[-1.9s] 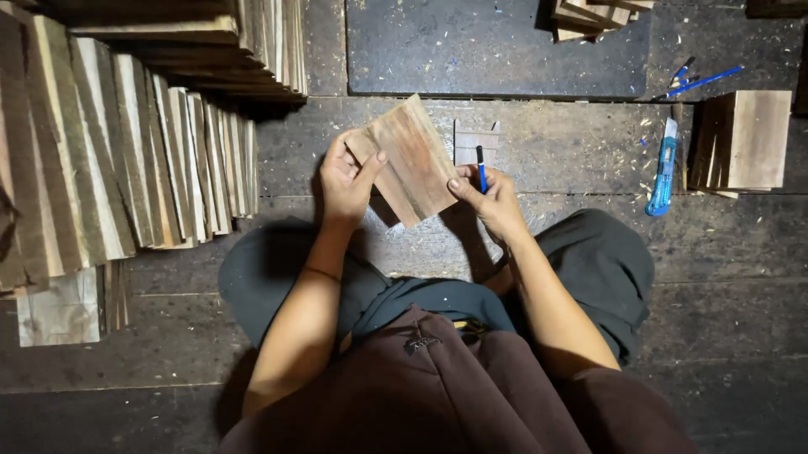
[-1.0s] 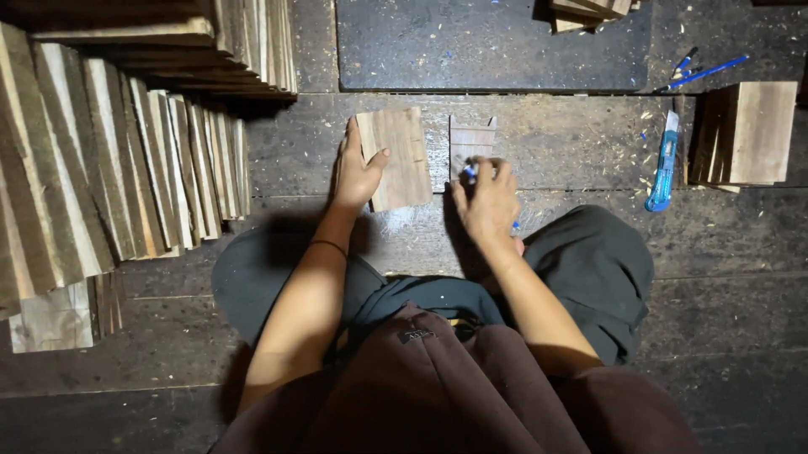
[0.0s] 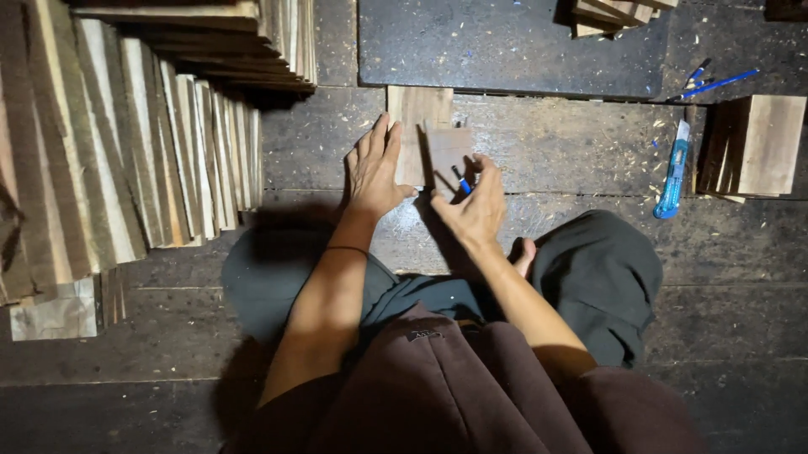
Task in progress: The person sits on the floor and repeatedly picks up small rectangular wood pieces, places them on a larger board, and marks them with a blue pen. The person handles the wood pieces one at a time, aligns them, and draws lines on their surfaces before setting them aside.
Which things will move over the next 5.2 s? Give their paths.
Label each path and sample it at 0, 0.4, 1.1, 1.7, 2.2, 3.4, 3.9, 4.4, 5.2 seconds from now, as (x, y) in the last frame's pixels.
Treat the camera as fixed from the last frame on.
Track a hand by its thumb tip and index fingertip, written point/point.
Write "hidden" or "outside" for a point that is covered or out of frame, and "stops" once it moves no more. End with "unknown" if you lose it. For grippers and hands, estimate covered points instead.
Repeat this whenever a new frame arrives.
rectangular wood board: (414, 134) (420, 138) (413, 149) (412, 136) (419, 133) (427, 54) (424, 52) (434, 105) (426, 144)
thin notched wooden template: (449, 159) (517, 150) (517, 145) (491, 151) (498, 144) (516, 138) (512, 136) (502, 143) (500, 155)
blue pen with black end: (465, 185) (530, 171) (531, 166) (508, 168) (530, 163) (542, 160) (538, 159) (530, 160) (510, 160)
left hand: (413, 196)/(398, 126) (457, 170)/(398, 105) (437, 207)/(399, 120) (395, 192)/(386, 122) (406, 180)/(409, 170) (395, 10)/(401, 4) (390, 8)/(397, 2) (399, 102)/(414, 101) (399, 174)/(388, 155)
right hand: (438, 197)/(476, 158) (493, 179)/(543, 152) (492, 177)/(539, 151) (472, 180)/(517, 151) (491, 162)/(516, 149) (510, 158)/(526, 148) (504, 158)/(523, 145) (485, 161)/(516, 148) (479, 176)/(511, 159)

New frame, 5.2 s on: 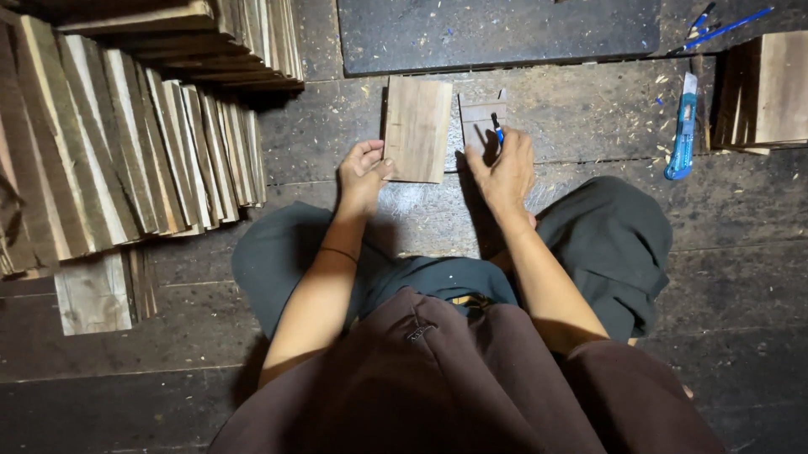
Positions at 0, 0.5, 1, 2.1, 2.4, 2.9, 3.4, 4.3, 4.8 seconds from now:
rectangular wood board: (417, 129) (425, 121) (440, 164) (429, 167) (432, 166) (435, 163) (415, 131) (412, 158) (418, 142)
blue pen with black end: (499, 134) (479, 140) (483, 143) (476, 159) (476, 158) (476, 155) (422, 198) (465, 184) (469, 170)
left hand: (393, 161)/(381, 143) (396, 158)/(380, 138) (397, 158)/(402, 159) (377, 142)/(389, 162) (380, 147)/(390, 161) (386, 142)/(399, 154) (404, 153)/(403, 164) (402, 153)/(395, 134) (393, 155)/(381, 148)
right hand: (469, 154)/(500, 132) (452, 147)/(463, 127) (449, 150)/(460, 145) (444, 158)/(465, 153) (443, 158)/(463, 152) (448, 152)/(464, 147) (409, 197)/(417, 156) (439, 178)/(457, 156) (436, 166)/(450, 150)

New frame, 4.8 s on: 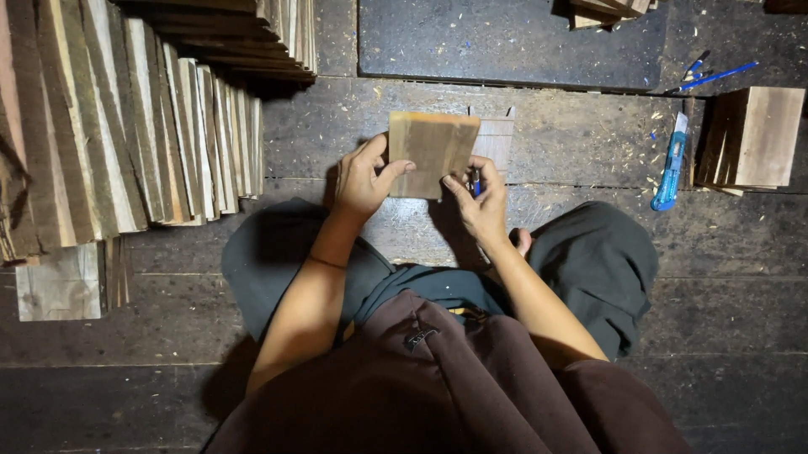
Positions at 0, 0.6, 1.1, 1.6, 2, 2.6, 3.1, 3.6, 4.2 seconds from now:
rectangular wood board: (431, 154) (425, 148) (420, 135) (421, 127) stops
thin notched wooden template: (495, 143) (495, 143) (495, 143) (492, 139) (429, 133) (423, 124) stops
blue pen with black end: (477, 187) (470, 162) (469, 157) (498, 156) (440, 158) (441, 166) (439, 156) stops
left hand: (405, 165)/(394, 156) (410, 150)/(396, 131) (425, 188)/(406, 108) (413, 182)/(405, 124) (402, 149)/(399, 116) (415, 162)/(405, 118) stops
right hand: (445, 179)/(461, 165) (441, 167)/(454, 163) (459, 161)/(463, 145) (476, 172)/(514, 139) (416, 167)/(452, 135) (423, 171)/(440, 145) (418, 166)/(442, 139) stops

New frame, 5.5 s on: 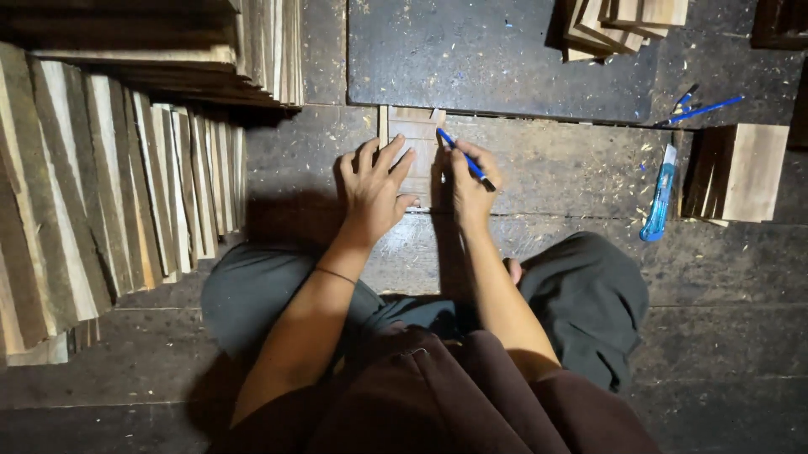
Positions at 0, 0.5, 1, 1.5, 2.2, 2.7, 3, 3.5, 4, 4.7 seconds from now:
blue pen with black end: (466, 160) (459, 156) (472, 130) (477, 162) (477, 165) (434, 243) (390, 186) hidden hidden (392, 191)
left hand: (413, 203)/(412, 155) (411, 201)/(411, 156) (414, 201)/(411, 157) (415, 200)/(411, 155) (415, 200)/(413, 157) (412, 160)/(401, 151) (404, 123)/(407, 126) (401, 117)/(437, 55) (394, 124)/(437, 51) (410, 142)/(427, 47)
right hand: (457, 151)/(460, 144) (446, 145)/(447, 149) (455, 120)/(455, 123) (455, 147)/(457, 158) (460, 157)/(463, 170) (421, 237)/(416, 228) (386, 200)/(381, 188) (371, 165)/(379, 152) (375, 153)/(376, 140) (383, 209)/(389, 182)

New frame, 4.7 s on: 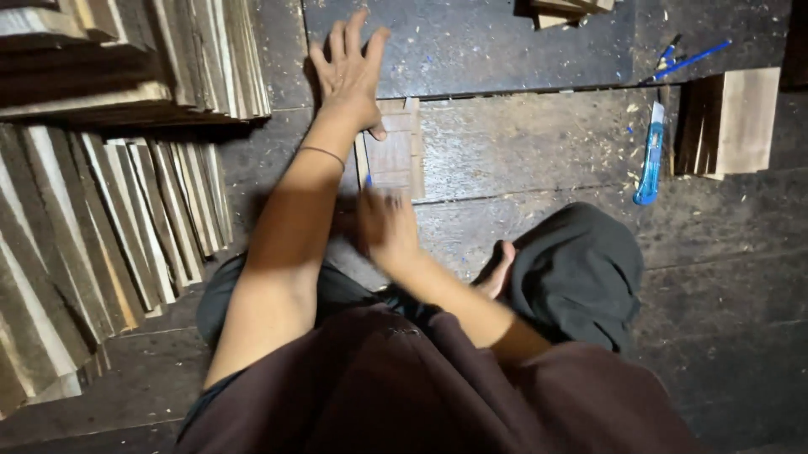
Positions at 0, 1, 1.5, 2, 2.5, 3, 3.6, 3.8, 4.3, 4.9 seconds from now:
blue pen with black end: (370, 189) (444, 132) (399, 112) (412, 74) (388, 97) (403, 95) (437, 107) (454, 134) (454, 172) (406, 230)
left hand: (382, 137)/(385, 35) (381, 160)/(381, 151) (391, 187)/(383, 151) (390, 189)/(382, 144) (389, 186)/(382, 157) (389, 187)/(383, 144) (390, 187)/(382, 144) (391, 188)/(384, 146) (391, 186)/(385, 146) (383, 178)/(386, 147)
right hand: (364, 208)/(366, 180) (423, 123)/(431, 120) (377, 109)/(382, 104) (396, 85)/(397, 85) (395, 114)/(394, 98) (374, 98)/(378, 94) (415, 106)/(418, 104) (435, 121)/(439, 118) (435, 163)/(438, 172) (392, 220)/(389, 220)

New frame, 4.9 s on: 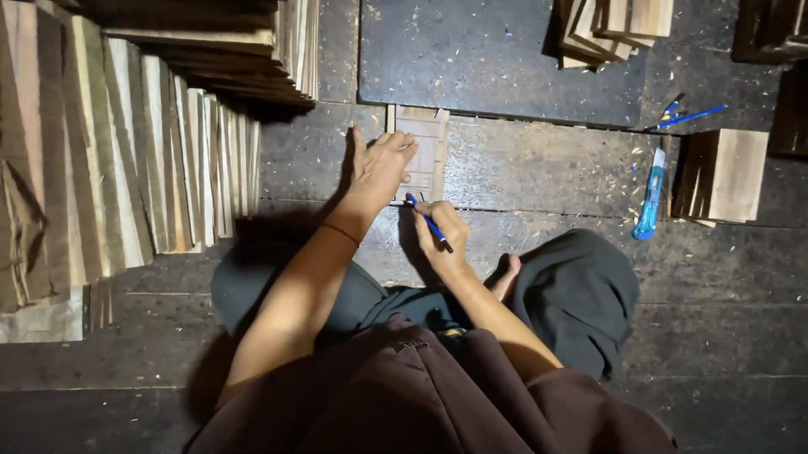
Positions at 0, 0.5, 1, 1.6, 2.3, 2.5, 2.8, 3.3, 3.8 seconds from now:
rectangular wood board: (417, 154) (417, 154) (417, 154) (417, 154) (417, 154) (417, 154) (417, 154) (413, 145) (420, 176)
thin notched wooden template: (417, 153) (417, 153) (417, 153) (417, 153) (417, 153) (417, 153) (417, 153) (430, 146) (479, 167)
blue pen with black end: (429, 223) (416, 236) (416, 225) (397, 197) (379, 170) (378, 158) (400, 169) (448, 192) (477, 193)
left hand: (409, 179)/(416, 150) (411, 175)/(418, 148) (411, 175)/(417, 148) (426, 164)/(435, 149) (469, 169)/(438, 156) (475, 157)/(438, 142) (467, 139)/(439, 140) (397, 181)/(378, 141) (440, 231)/(380, 149)
right hand: (417, 212)/(415, 212) (403, 227)/(402, 227) (408, 218)/(409, 214) (397, 243)/(395, 234) (387, 248)/(389, 241) (385, 251)/(388, 245) (388, 256)/(393, 252) (416, 189)/(450, 154) (454, 202)/(485, 180)

